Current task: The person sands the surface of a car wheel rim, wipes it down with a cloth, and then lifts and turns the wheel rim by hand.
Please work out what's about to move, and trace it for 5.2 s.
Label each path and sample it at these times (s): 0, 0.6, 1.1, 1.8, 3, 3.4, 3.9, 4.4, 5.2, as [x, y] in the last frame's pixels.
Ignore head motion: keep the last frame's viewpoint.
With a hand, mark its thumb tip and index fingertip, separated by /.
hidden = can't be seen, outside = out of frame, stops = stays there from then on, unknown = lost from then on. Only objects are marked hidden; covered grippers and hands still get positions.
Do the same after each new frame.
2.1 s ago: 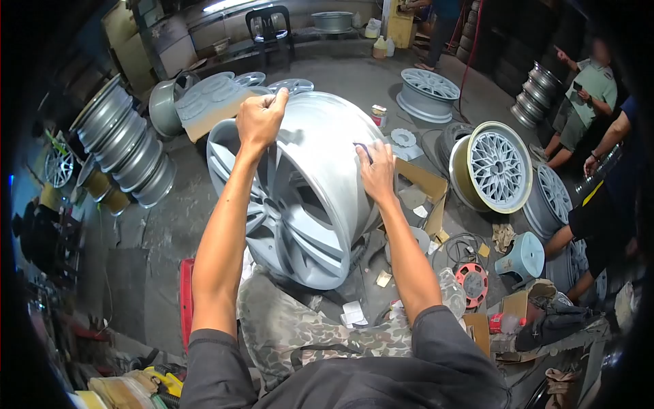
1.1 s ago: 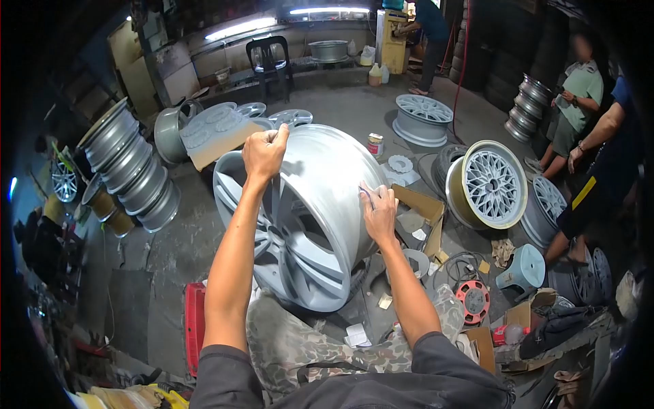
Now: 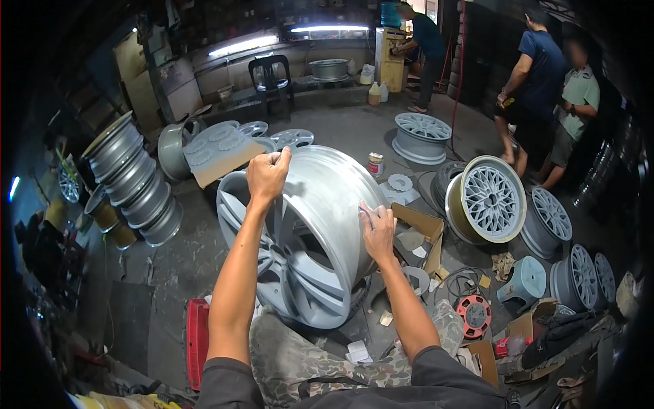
small purple sandpaper piece: hidden hidden [365, 212] [376, 215] [430, 257] [429, 260] [433, 262] [424, 263] [423, 266]
left hand: [288, 148]/[279, 173] [288, 148]/[280, 172] [288, 148]/[280, 172] [288, 148]/[279, 171] [378, 233]/[358, 199] [377, 223]/[368, 213] [63, 155]/[50, 157] [199, 139]/[194, 131] [269, 152]/[260, 164]

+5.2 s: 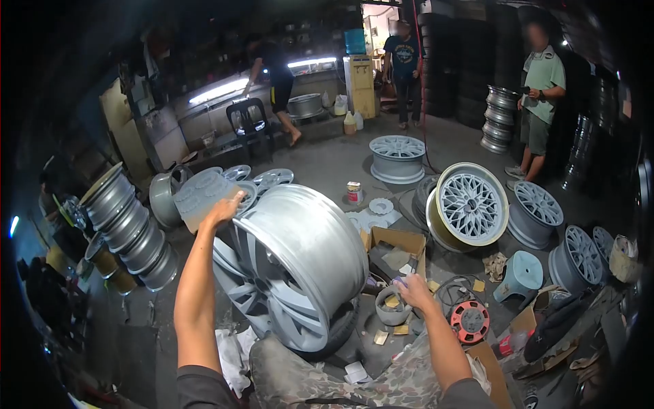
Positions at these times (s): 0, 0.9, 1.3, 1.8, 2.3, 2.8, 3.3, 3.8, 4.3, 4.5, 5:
large silver-grey split-spoke wheel rim: [290, 263] [292, 265] [292, 265] [293, 265] [293, 264] [292, 269] [293, 276] [291, 277] [289, 277] [290, 274] [291, 267]
small purple sandpaper piece: [400, 281] [396, 281] [397, 282] [401, 282] [403, 284] [382, 317] [377, 362] stops
white wiping cloth: hidden hidden hidden hidden hidden [404, 357] [408, 362] [407, 347] [415, 341] [415, 353] [383, 259]
right hand: [396, 282]/[401, 284] [392, 282]/[397, 284] [395, 283]/[400, 284] [397, 285]/[402, 286] [400, 283]/[406, 286] [378, 323]/[387, 320] [409, 358]/[413, 355] [414, 340]/[414, 331] [409, 323]/[416, 317] [419, 355]/[428, 340] [398, 257]/[400, 251]

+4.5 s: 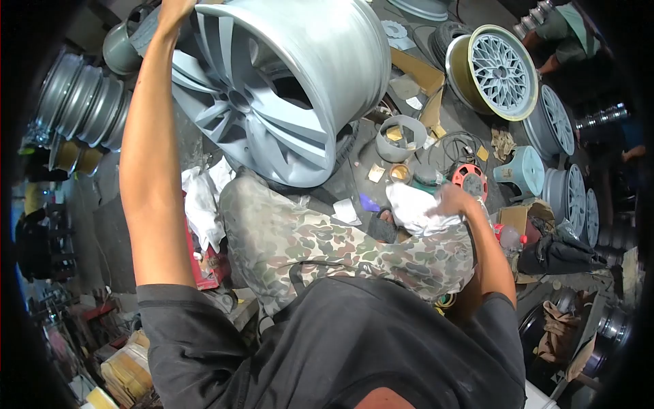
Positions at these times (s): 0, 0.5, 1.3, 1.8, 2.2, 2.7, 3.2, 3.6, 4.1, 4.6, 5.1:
large silver-grey split-spoke wheel rim: [281, 82] [283, 73] [276, 71] [273, 70] [280, 72] [274, 71] [276, 73] [276, 73] [273, 78] [273, 78] [267, 73]
white wiping cloth: [419, 208] [437, 79] [357, 135] outside [345, 150] [368, 2] [349, 146] hidden hidden hidden hidden
left hand: outside outside outside outside outside outside outside outside [417, 180]/[383, 162] [191, 92]/[208, 99] [173, 34]/[154, 25]
right hand: [427, 213]/[437, 197] [460, 86]/[458, 80] [359, 122]/[356, 125] outside [341, 139]/[347, 126] [315, 5]/outside [340, 142]/[348, 131] [342, 225]/[345, 220] [339, 224]/[338, 219] [356, 118]/[367, 127] [295, 69]/[300, 47]

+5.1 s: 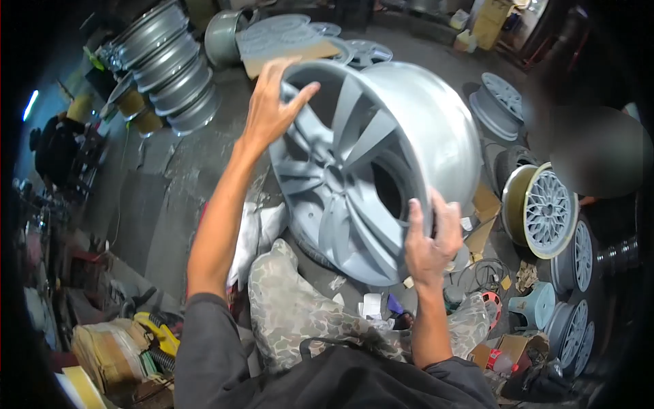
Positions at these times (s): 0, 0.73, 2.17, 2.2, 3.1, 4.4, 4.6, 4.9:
large silver-grey split-spoke wheel rim: [373, 169] [358, 186] [354, 181] [354, 179] [364, 156] [369, 138] [368, 142] [360, 159]
left hand: [314, 87]/[297, 60] [263, 102]/[264, 106] [290, 64]/[288, 83] [290, 64]/[288, 83] [334, 81]/[313, 82] [325, 79]/[309, 78] [319, 84]/[307, 84] [316, 80]/[314, 81]
right hand: [418, 202]/[432, 187] [447, 212]/[456, 219] [467, 146]/[459, 130] [467, 146]/[459, 130] [458, 163]/[471, 167] [455, 160]/[463, 156] [453, 160]/[463, 158] [411, 240]/[407, 262]

